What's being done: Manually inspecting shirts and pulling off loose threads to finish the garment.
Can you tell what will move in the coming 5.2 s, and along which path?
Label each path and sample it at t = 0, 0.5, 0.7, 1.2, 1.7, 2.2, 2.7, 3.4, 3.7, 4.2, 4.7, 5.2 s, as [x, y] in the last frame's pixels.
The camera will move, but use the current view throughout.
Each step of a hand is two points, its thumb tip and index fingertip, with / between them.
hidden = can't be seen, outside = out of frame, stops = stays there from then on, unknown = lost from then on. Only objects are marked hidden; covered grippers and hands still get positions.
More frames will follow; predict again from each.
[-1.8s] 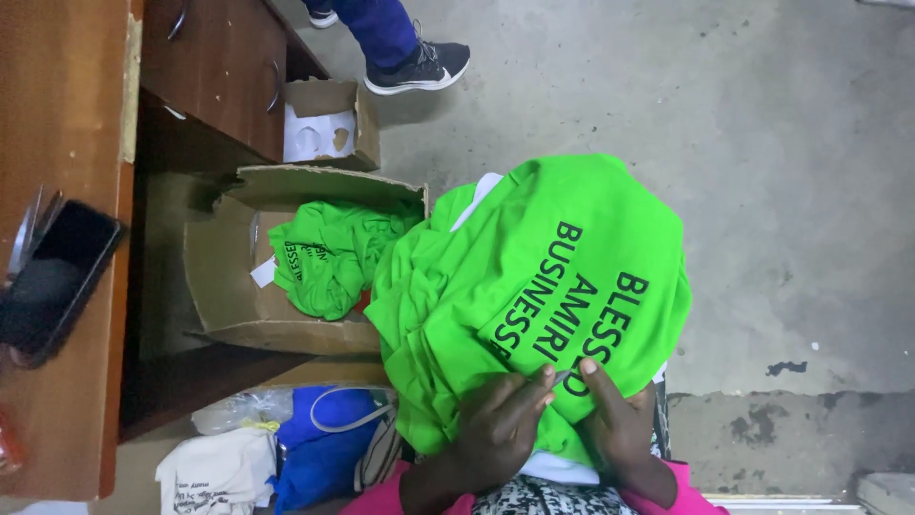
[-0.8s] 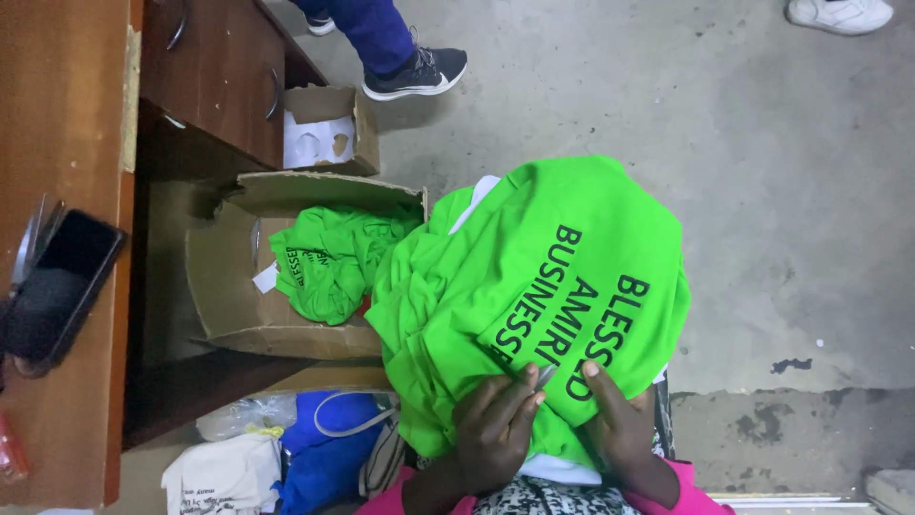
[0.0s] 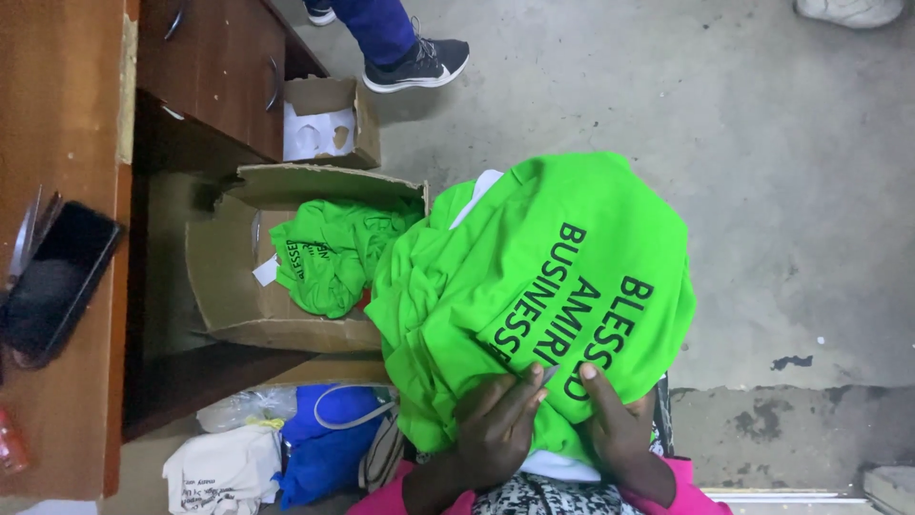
left hand: [541, 390]/[535, 369] [534, 386]/[540, 363] [533, 383]/[536, 359] [536, 384]/[542, 359] [535, 375]/[536, 352] [537, 376]/[539, 355] [549, 384]/[548, 354] [544, 381]/[550, 354] [545, 384]/[552, 357] [541, 379]/[550, 358] [544, 380]/[555, 363] [546, 379]/[550, 357]
right hand: [584, 381]/[590, 355] [585, 369]/[600, 319] [592, 390]/[590, 365] [598, 395]/[591, 366] [595, 387]/[584, 366] [622, 372]/[592, 350] [602, 351]/[599, 317] [594, 356]/[598, 325] [595, 356]/[601, 324] [589, 362]/[587, 341] [589, 366]/[589, 339] [596, 366]/[596, 334]

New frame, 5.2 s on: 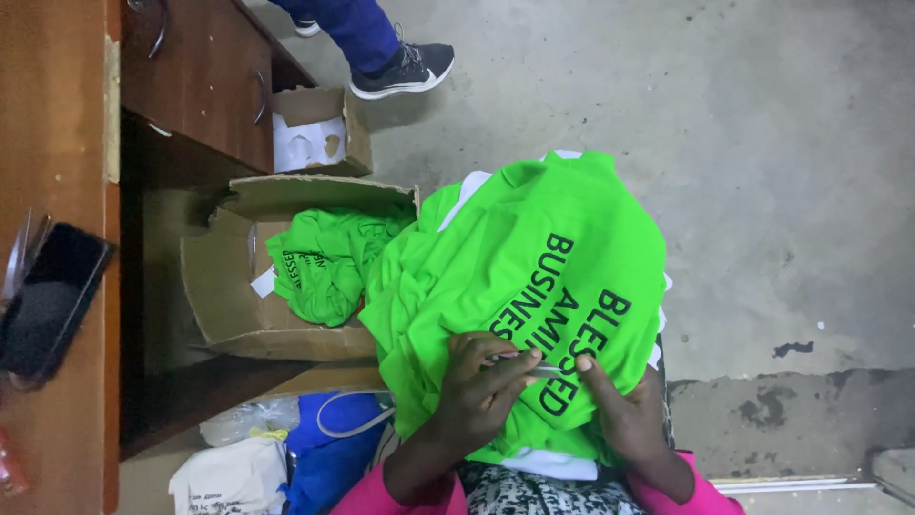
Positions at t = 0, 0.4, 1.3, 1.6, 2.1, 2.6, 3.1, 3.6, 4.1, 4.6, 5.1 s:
left hand: [533, 374]/[534, 351] [532, 370]/[536, 348] [533, 368]/[543, 349] [535, 365]/[541, 342] [537, 372]/[540, 351] [543, 382]/[552, 365] [535, 366]/[538, 341] [539, 367]/[546, 336] [541, 370]/[551, 343] stops
right hand: [581, 360]/[582, 328] [579, 364]/[579, 334] [585, 375]/[586, 335] [586, 376]/[587, 338] [590, 389]/[591, 368] [591, 386]/[591, 367] [590, 397]/[591, 374] [588, 333]/[586, 303] [588, 340]/[590, 316] [586, 344]/[590, 324] [587, 349]/[589, 329]

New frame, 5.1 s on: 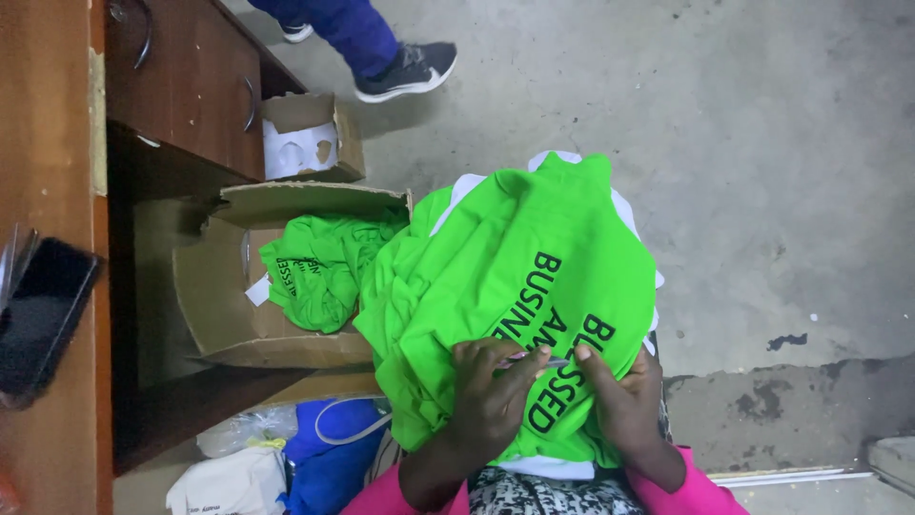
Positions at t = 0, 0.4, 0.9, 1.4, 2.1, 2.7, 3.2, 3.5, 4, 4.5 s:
left hand: [540, 367]/[544, 350] [542, 367]/[549, 338] [541, 367]/[549, 339] [540, 370]/[546, 344] [544, 367]/[545, 344] [543, 365]/[549, 347] [540, 365]/[543, 347] [547, 369]/[553, 343] [553, 362]/[551, 330] [554, 361]/[555, 333]
right hand: [579, 348]/[581, 328] [594, 355]/[588, 316] [595, 350]/[583, 316] [588, 352]/[571, 324] [580, 379]/[585, 358] [585, 369]/[575, 339] [586, 363]/[571, 340] [607, 347]/[587, 319] [597, 331]/[587, 304] [596, 339]/[590, 318]

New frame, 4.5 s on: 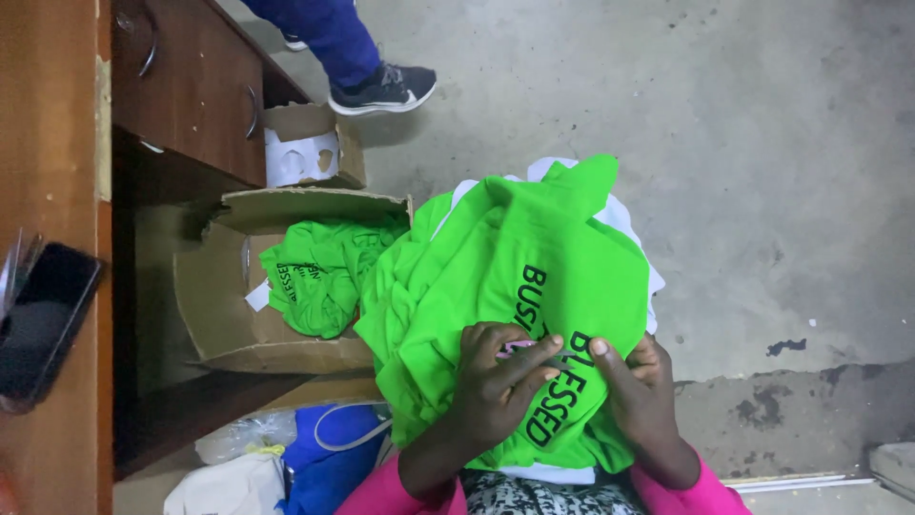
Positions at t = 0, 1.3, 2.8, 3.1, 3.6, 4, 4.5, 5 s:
small metal thread snips: [543, 353] [508, 355] [539, 363] [538, 361] [536, 361] [525, 357] stops
left hand: [554, 365]/[554, 337] [517, 360]/[512, 330] [540, 374]/[537, 346] [538, 372]/[534, 347] [535, 368]/[534, 349] [533, 370]/[528, 343] stops
right hand: [595, 344]/[589, 323] [585, 372]/[575, 332] [572, 351]/[582, 306] [572, 360]/[582, 315] [568, 362]/[574, 320] [574, 389]/[574, 365] stops

